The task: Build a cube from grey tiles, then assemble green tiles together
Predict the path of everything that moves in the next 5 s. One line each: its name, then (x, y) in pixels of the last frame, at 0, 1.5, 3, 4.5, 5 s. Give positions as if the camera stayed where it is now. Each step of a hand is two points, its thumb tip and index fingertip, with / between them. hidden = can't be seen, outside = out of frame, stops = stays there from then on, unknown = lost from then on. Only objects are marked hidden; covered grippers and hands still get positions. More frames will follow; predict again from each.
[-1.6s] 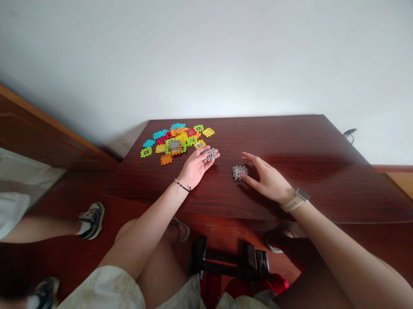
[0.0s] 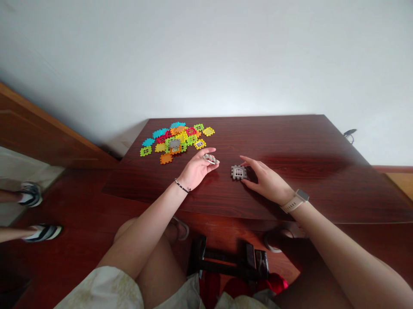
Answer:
grey window tile: (210, 160) (220, 158) (224, 168) stops
left hand: (212, 162)/(215, 150) (217, 162)/(218, 153) (225, 169)/(221, 163) (232, 174)/(226, 162) (234, 179)/(226, 161)

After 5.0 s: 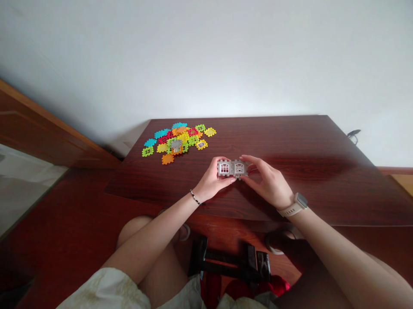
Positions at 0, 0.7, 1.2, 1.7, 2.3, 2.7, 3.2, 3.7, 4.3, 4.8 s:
grey window tile: (225, 168) (226, 169) (226, 169) (226, 168) (230, 172) (237, 173) (238, 172) stops
stacked grey window tiles: (239, 169) (241, 170) (240, 170) (240, 169) (243, 170) (244, 176) (241, 174) stops
left hand: (236, 180)/(228, 162) (231, 177)/(233, 159) (232, 179)/(234, 161) (233, 181)/(232, 159) (237, 186)/(237, 164) (237, 189)/(238, 164) (238, 186)/(235, 164) (238, 186)/(236, 160) (234, 186)/(235, 165) (237, 185)/(240, 166)
right hand: (243, 176)/(242, 158) (245, 176)/(244, 156) (245, 176)/(244, 156) (245, 178)/(249, 155) (242, 181)/(242, 159) (241, 183)/(233, 165) (243, 182)/(237, 166) (244, 181)/(245, 161) (244, 180)/(241, 159) (244, 181)/(239, 158)

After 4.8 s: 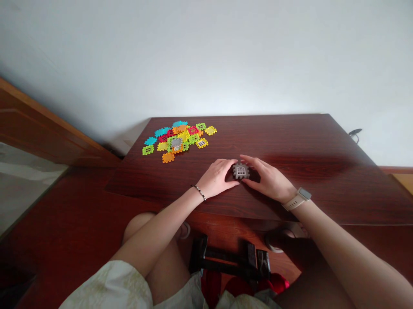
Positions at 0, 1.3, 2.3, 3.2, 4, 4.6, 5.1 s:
left hand: (237, 183)/(240, 164) (239, 177)/(242, 164) (239, 177)/(235, 173) (232, 177)/(236, 173) (230, 177)/(237, 168) (249, 181)/(240, 160) (247, 183)/(246, 158)
right hand: (244, 179)/(240, 157) (246, 175)/(242, 160) (242, 177)/(240, 162) (246, 178)/(240, 160) (242, 178)/(242, 177) (241, 178)/(241, 175) (241, 182)/(241, 173)

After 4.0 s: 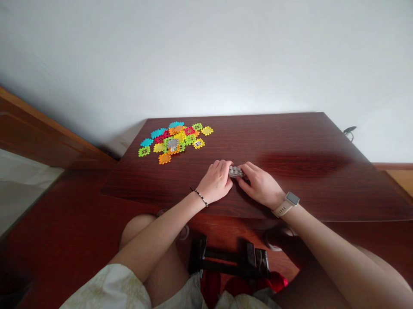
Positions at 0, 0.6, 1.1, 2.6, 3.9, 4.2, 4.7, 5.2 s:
grey window tile: (235, 171) (234, 168) (234, 169) (222, 167) (228, 170) (229, 170) (234, 167) (232, 165)
stacked grey window tiles: (236, 173) (235, 169) (237, 169) (244, 163) (240, 176) (240, 177) (240, 168) (237, 166)
left hand: (227, 177)/(233, 168) (245, 180)/(235, 159) (242, 183)/(241, 157) (226, 161)/(231, 161) (230, 173)/(231, 168) (230, 174)/(233, 169) (235, 176)/(235, 163) (230, 170)/(228, 162)
right hand: (238, 178)/(238, 177) (237, 178)/(237, 175) (236, 182)/(237, 173) (246, 172)/(250, 173) (244, 181)/(240, 178) (244, 181)/(241, 178) (242, 176)/(242, 170) (237, 175)/(240, 160)

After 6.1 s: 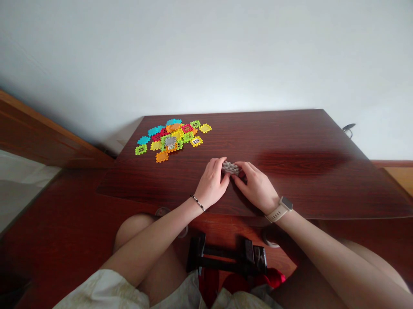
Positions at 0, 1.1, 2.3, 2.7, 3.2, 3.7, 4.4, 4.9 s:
grey window tile: (230, 167) (231, 169) (227, 165) (224, 165) (219, 162) (224, 167) (230, 170) (233, 170)
stacked grey window tiles: (232, 170) (233, 170) (235, 169) (237, 161) (236, 166) (233, 170) stops
left hand: (226, 174)/(230, 161) (239, 179)/(230, 158) (235, 174)/(227, 154) (234, 174)/(226, 154) (230, 169)/(220, 151) (235, 174)/(223, 159) (232, 165)/(233, 167) (223, 164)/(232, 167)
right hand: (235, 175)/(233, 168) (237, 176)/(231, 167) (236, 179)/(229, 165) (242, 167)/(240, 163) (240, 171)/(238, 170) (236, 176)/(232, 165) (235, 175)/(231, 168) (234, 174)/(233, 171)

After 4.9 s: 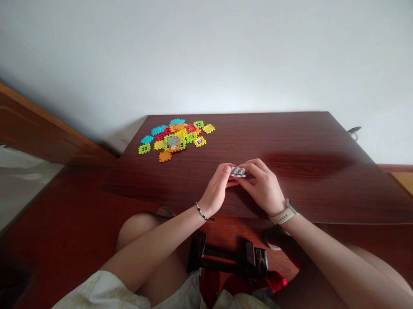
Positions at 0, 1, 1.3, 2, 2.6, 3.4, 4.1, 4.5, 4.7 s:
grey window tile: (237, 172) (239, 174) (238, 174) (240, 172) (229, 169) (238, 181) (243, 176) stops
stacked grey window tiles: (238, 173) (240, 176) (239, 176) (241, 174) (230, 170) (239, 182) (244, 176) stops
left hand: (228, 165)/(236, 168) (239, 183)/(241, 168) (233, 179)/(240, 170) (244, 189)/(238, 158) (239, 177)/(233, 161) (246, 192)/(249, 171) (228, 168)/(225, 141) (178, 143)/(175, 138) (179, 145)/(178, 141)
right hand: (238, 176)/(237, 172) (239, 177)/(237, 171) (239, 179)/(236, 172) (240, 178)/(237, 166) (239, 180)/(235, 166) (234, 182)/(227, 180) (243, 174)/(231, 173) stops

